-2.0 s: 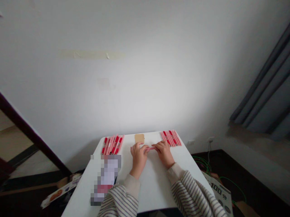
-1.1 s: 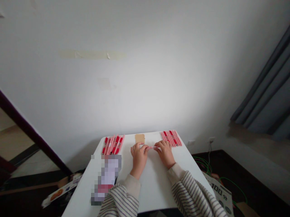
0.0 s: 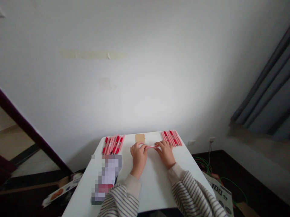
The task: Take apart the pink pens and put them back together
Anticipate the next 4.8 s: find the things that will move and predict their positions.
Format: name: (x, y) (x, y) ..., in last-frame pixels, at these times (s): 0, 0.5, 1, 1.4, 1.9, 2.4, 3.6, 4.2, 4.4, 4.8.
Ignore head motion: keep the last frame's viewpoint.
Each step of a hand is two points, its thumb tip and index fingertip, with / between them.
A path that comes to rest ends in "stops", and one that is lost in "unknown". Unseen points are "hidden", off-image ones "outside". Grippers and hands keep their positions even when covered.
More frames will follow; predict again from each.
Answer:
pink pen: (152, 147) (152, 147) (152, 147) (152, 148) (152, 147) (152, 148) (153, 147) (155, 146) (158, 145) (165, 146)
left hand: (147, 147)/(148, 147) (147, 147)/(147, 147) (148, 147)/(148, 148) (149, 148)/(149, 148) (148, 148)/(148, 149) (149, 148)/(149, 149) (146, 148)/(147, 146) (150, 149)/(150, 147) (150, 150)/(149, 147) (151, 153)/(150, 149)
right hand: (155, 146)/(155, 145) (155, 146)/(154, 145) (155, 147)/(155, 145) (155, 147)/(155, 147) (154, 147)/(155, 146) (155, 147)/(155, 147) (156, 145)/(156, 145) (161, 142)/(160, 143) (168, 139)/(165, 140) (176, 139)/(168, 142)

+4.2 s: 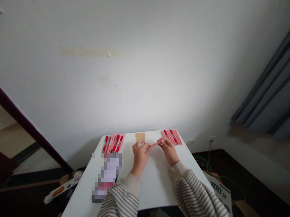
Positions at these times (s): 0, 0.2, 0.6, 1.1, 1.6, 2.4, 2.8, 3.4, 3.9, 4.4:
pink pen: (155, 144) (159, 143) (166, 145) (166, 145) (166, 145) (165, 146) (165, 145) (162, 141) (161, 145) (161, 144)
small tan paper square: (140, 137) (140, 137) (140, 137) (140, 137) (140, 137) (140, 138) (142, 139) (145, 146) (149, 148) (150, 148)
left hand: (150, 148)/(150, 146) (150, 148)/(150, 146) (151, 152)/(150, 148) (151, 153)/(150, 148) (151, 153)/(151, 148) (146, 150)/(145, 144) (145, 149)/(142, 143) (145, 151)/(146, 151) (149, 154)/(149, 148) (149, 154)/(149, 149)
right hand: (162, 140)/(161, 141) (168, 137)/(165, 139) (177, 137)/(169, 141) (176, 137)/(168, 142) (175, 136)/(169, 141) (173, 137)/(170, 141) (172, 137)/(168, 137) (165, 138)/(164, 140) (155, 146)/(154, 145) (155, 146)/(154, 147)

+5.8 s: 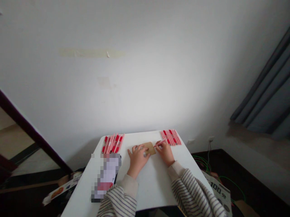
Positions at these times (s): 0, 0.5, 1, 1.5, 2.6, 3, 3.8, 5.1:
pink pen: (159, 143) (161, 142) (162, 142) (164, 143) (164, 145) (162, 143) (161, 139) (160, 137)
small tan paper square: (149, 148) (149, 148) (143, 142) stops
left hand: (149, 155)/(148, 149) (148, 154)/(148, 149) (142, 147)/(144, 143) (142, 147)/(143, 142) (148, 152)/(149, 147) (148, 152)/(148, 147) (152, 151)/(153, 146) (153, 147)/(154, 144)
right hand: (156, 146)/(155, 146) (156, 143)/(155, 144) (160, 141)/(157, 144) (162, 141)/(161, 139) (171, 136)/(164, 145) (160, 142)/(159, 137) (163, 139)/(163, 140) (163, 137)/(162, 139)

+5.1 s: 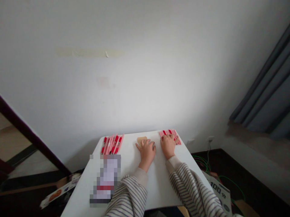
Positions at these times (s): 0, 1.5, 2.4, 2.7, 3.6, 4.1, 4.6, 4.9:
pink pen: (121, 143) (126, 139) (126, 140) (128, 141) (139, 139) (151, 145) stops
left hand: (154, 147)/(155, 144) (130, 146)/(128, 144) (126, 147)/(124, 144) (126, 146)/(125, 145) (136, 143)/(137, 141) (147, 146)/(147, 145) stops
right hand: (163, 137)/(163, 139) (147, 144)/(145, 143) (151, 143)/(149, 142) (152, 143)/(149, 142) (156, 142)/(154, 136) (156, 144)/(155, 144) stops

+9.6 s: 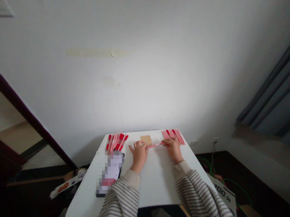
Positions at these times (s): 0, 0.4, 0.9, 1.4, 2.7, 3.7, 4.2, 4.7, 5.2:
pink pen: (156, 144) (158, 143) (166, 141) (166, 141) (166, 141) (164, 142) (161, 144) (165, 142) (165, 141)
left hand: (148, 148)/(148, 148) (146, 147)/(147, 147) (145, 146)/(146, 147) (146, 146)/(145, 146) (148, 146)/(146, 150) (151, 148)/(149, 145) (154, 149)/(154, 148) stops
right hand: (163, 141)/(161, 142) (165, 141)/(163, 141) (168, 140)/(166, 139) (168, 140)/(167, 139) (168, 140)/(166, 139) (165, 142)/(163, 141) (163, 144)/(161, 142) (167, 141)/(165, 140) (168, 140)/(166, 139)

